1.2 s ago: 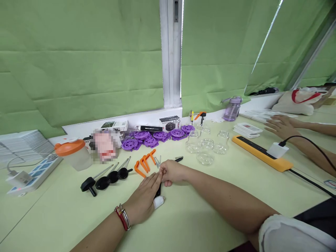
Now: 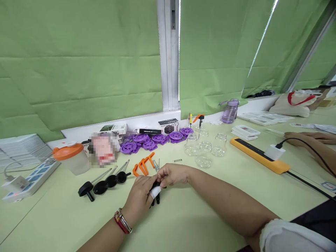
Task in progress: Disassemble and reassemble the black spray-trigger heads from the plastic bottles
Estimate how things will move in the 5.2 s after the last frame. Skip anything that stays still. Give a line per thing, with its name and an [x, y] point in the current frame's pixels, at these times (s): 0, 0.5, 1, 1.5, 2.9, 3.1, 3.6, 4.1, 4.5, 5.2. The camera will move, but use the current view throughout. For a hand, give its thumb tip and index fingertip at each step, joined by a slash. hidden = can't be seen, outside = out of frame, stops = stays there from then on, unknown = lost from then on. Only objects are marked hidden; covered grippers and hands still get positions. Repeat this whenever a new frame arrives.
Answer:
bunch of black plastic nozzle tubes: [156, 195] [159, 191] stops
small metal spring: [178, 160] [178, 160] [178, 160] [178, 160] [178, 160] [178, 160] [176, 162] [166, 169] [161, 182] hidden
left hand: [157, 187]/[161, 178] [160, 192]/[163, 193] [161, 195]/[162, 194] [163, 194]/[162, 196] [163, 193]/[163, 194] stops
right hand: [162, 189]/[159, 185] [176, 157]/[174, 160] [175, 161]/[173, 164] [175, 161]/[173, 164] [164, 185]/[161, 184] [174, 149]/[170, 149] [180, 164]/[179, 162] [169, 168]/[168, 167] [163, 186]/[161, 178] [161, 184]/[161, 178]

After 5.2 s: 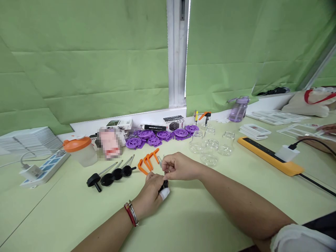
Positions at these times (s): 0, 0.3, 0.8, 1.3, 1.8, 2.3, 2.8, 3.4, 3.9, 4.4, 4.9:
left hand: [168, 189]/[168, 189] [167, 189]/[167, 190] [168, 189]/[168, 189] [168, 189]/[167, 190] [168, 188]/[168, 189] [168, 189]/[168, 190] [168, 188]/[168, 190] [168, 188]/[166, 189] [167, 197]/[165, 170] unknown
right hand: [166, 179]/[166, 174] [166, 184]/[168, 180] [167, 186]/[167, 183] [168, 185]/[166, 184] [168, 185]/[166, 185] [169, 187]/[166, 187] [169, 184]/[167, 187] [168, 184]/[168, 185] [168, 173]/[166, 171] [167, 176]/[165, 177] [169, 179]/[166, 179]

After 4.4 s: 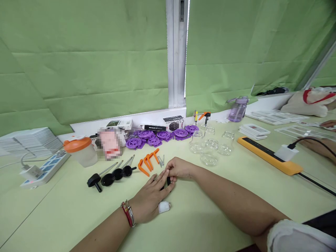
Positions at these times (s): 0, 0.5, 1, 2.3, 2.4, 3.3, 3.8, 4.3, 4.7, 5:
bunch of black plastic nozzle tubes: [167, 182] [168, 187] [167, 183] [156, 190] [153, 192] hidden hidden hidden hidden hidden
right hand: [167, 176]/[165, 177] [169, 179]/[167, 179] [170, 176]/[165, 174] [155, 177]/[156, 178] [150, 190]/[150, 183] [156, 207]/[149, 186] [175, 176]/[170, 163] [170, 157]/[167, 149] stops

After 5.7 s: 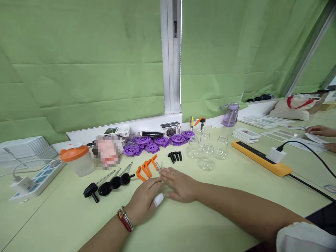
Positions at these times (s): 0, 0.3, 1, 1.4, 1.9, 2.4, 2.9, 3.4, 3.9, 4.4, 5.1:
black spray head with metal tube: [125, 179] [125, 179] [125, 179] [125, 179] [126, 179] [130, 180] [136, 174] [146, 178] [146, 179] [147, 180] [150, 185]
orange trigger lever: [139, 174] [139, 174] [139, 174] [139, 174] [139, 175] [140, 178] [158, 162] [171, 160] [171, 162] [171, 161] [165, 174]
left hand: [161, 196]/[166, 186] [169, 219]/[174, 188] unknown
right hand: [167, 197]/[159, 176] [169, 226]/[155, 199] [169, 226]/[155, 200] [169, 223]/[155, 196] [147, 183]/[150, 180] [149, 179]/[150, 181] [163, 166]/[166, 171] [177, 168]/[178, 171] [176, 171]/[177, 176] [176, 172]/[178, 175] [176, 178]/[176, 184]

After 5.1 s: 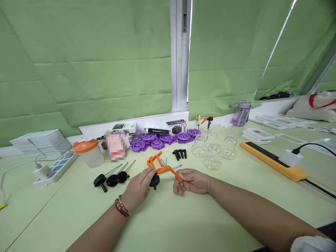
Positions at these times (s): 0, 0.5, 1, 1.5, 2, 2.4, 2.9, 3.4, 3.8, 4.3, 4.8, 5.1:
black spray head with metal tube: [154, 180] [155, 180] [155, 181] [158, 185] [159, 183] [164, 185] [162, 189] [154, 183] stops
orange trigger lever: [169, 169] [169, 170] [167, 173] [167, 179] [167, 177] [168, 178] [165, 181] [162, 178] stops
left hand: [145, 183]/[157, 170] [148, 183]/[155, 168] [149, 183]/[155, 167] [148, 187]/[162, 173] [151, 186]/[162, 172] [162, 189]/[167, 173] [158, 174]/[172, 179] [152, 171]/[160, 173] [150, 170]/[155, 177] stops
right hand: [180, 175]/[180, 181] [179, 176]/[177, 182] [178, 177]/[173, 185] [173, 179]/[173, 186] [173, 182]/[165, 168] [173, 178]/[166, 174] [172, 183]/[161, 176] [173, 177]/[168, 172] [167, 166]/[161, 167] [167, 168]/[163, 168] [171, 163]/[164, 163] [173, 154]/[170, 152]

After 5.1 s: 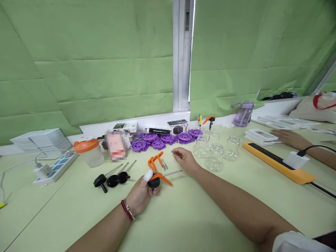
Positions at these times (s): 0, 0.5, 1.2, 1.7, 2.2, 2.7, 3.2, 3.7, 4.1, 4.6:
black plastic nozzle tube: [187, 154] [187, 154] [187, 154] [187, 154] [187, 154] [187, 154] [187, 154] [186, 153] [185, 152] [182, 148]
black spray head with metal tube: [154, 183] [157, 183] [160, 184] [161, 185] [159, 186] [161, 186] [168, 191] [158, 183] [157, 181] [152, 178]
orange trigger lever: [162, 177] [164, 177] [167, 178] [166, 179] [163, 178] [157, 182] [159, 177] [160, 173] [159, 171] [154, 168]
small silver screw: [174, 157] [164, 160] [159, 171] [158, 175] hidden hidden hidden hidden hidden hidden
left hand: [154, 171]/[158, 179] [154, 170]/[161, 178] [156, 171]/[162, 184] [157, 171]/[162, 182] [154, 171]/[163, 181] [156, 173]/[167, 176] [171, 190]/[173, 180] [162, 179]/[164, 181] [161, 178]/[162, 178] [156, 173]/[158, 174]
right hand: [174, 155]/[172, 153] [166, 157]/[166, 155] [161, 166]/[161, 165] [160, 171]/[160, 170] [160, 184]/[158, 184] [165, 190]/[156, 186] [166, 190]/[158, 193] [179, 151]/[176, 148] [187, 155]/[187, 152] [184, 152]/[183, 150]

